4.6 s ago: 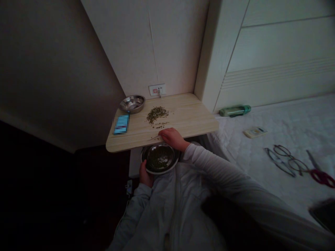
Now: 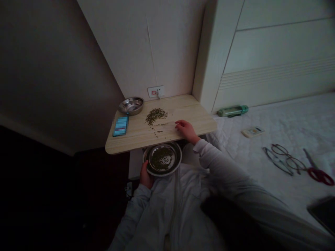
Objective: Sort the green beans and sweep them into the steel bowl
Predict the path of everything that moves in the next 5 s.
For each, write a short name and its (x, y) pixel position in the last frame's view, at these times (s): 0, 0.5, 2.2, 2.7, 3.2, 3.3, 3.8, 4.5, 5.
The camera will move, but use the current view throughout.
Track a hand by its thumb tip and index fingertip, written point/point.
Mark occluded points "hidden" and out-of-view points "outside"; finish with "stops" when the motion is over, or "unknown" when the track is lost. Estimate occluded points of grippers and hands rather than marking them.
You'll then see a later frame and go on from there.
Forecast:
steel bowl with beans: hidden (166, 157) hidden (162, 158) (162, 158) (163, 159) (164, 161) (166, 164) (166, 164)
clear plastic protractor: (170, 126) (168, 132) (159, 129) (159, 131) (161, 128) (162, 128) (164, 131) (162, 132) (161, 132)
right hand: (177, 127)/(175, 124) (176, 133)/(173, 130) (167, 128)/(164, 127) (166, 129)/(164, 128) (168, 127)/(165, 126) (169, 127)/(166, 126) (171, 128)/(170, 127) (170, 129)/(168, 128) (168, 129)/(166, 128)

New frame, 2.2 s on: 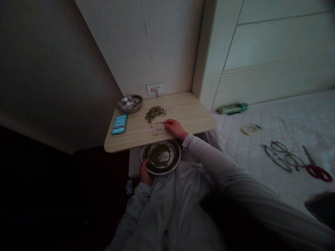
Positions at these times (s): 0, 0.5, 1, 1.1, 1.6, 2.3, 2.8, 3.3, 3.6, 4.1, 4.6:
steel bowl with beans: hidden (161, 156) (161, 156) (162, 157) (164, 159) (166, 162) stops
clear plastic protractor: (159, 127) (159, 129) (160, 126) (161, 126) (163, 129) (162, 130) (160, 130) (159, 132) (160, 133) (160, 137) (160, 134)
right hand: (166, 126)/(163, 125) (166, 127)/(163, 126) (167, 125)/(164, 124) (168, 125)/(165, 124) (171, 126)/(169, 125) (169, 127)/(167, 126) (167, 127)/(165, 126) (166, 128)/(164, 128) (167, 130)/(164, 129) (166, 133)/(164, 133) (167, 132)/(165, 130)

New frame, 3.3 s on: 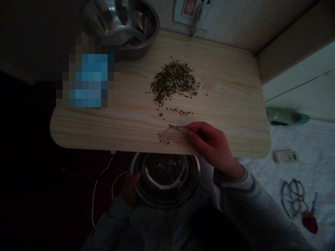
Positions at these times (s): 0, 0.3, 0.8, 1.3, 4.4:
steel bowl with beans: (165, 177) (165, 177) (165, 177) (164, 177) (146, 173)
clear plastic protractor: (174, 135) (174, 139) (171, 149) (173, 138) (137, 132)
small batch of green beans: (168, 136) (168, 139) (173, 127) stops
left hand: (140, 171)/(142, 162) (140, 171)/(142, 163) (140, 175)/(141, 168) (140, 170)/(143, 161) (119, 185)/(123, 178)
right hand: (191, 136)/(185, 130) (190, 139)/(184, 133) (187, 148)/(181, 143) (189, 145)/(185, 136) (155, 135)/(149, 128)

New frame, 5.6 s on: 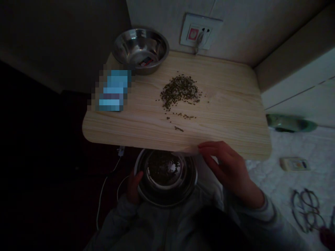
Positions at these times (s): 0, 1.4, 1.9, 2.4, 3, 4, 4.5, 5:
clear plastic protractor: (186, 151) (155, 116) (191, 118) (193, 127) (193, 132) (191, 150) (196, 131) (185, 126)
right hand: (205, 157)/(198, 152) (164, 125)/(161, 123) (207, 120)/(204, 118) (207, 129)/(204, 128) (207, 135)/(204, 133) (207, 155)/(204, 151) (210, 137)/(208, 135) (199, 129)/(196, 127)

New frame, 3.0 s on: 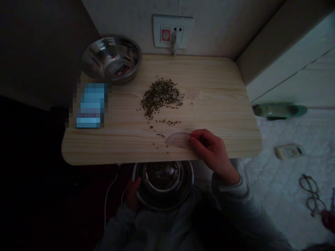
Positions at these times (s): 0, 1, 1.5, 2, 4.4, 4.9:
clear plastic protractor: (178, 139) (179, 158) (181, 137) (169, 135) (174, 137) (172, 140)
small batch of green beans: (161, 137) (159, 135) (159, 135) (159, 138) (157, 141) (155, 142)
right hand: (192, 141)/(190, 139) (194, 162)/(191, 158) (195, 143)/(194, 140) (182, 137)/(180, 134) (190, 141)/(187, 137) (186, 141)/(183, 138)

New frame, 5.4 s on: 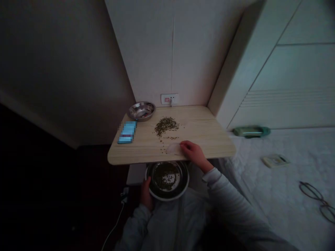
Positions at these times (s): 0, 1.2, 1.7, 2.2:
clear plastic protractor: (174, 149) (171, 151) (168, 145) (167, 145)
right hand: (182, 146)/(180, 145) (179, 150)/(177, 149) (176, 145)/(175, 143) (174, 145)/(173, 144)

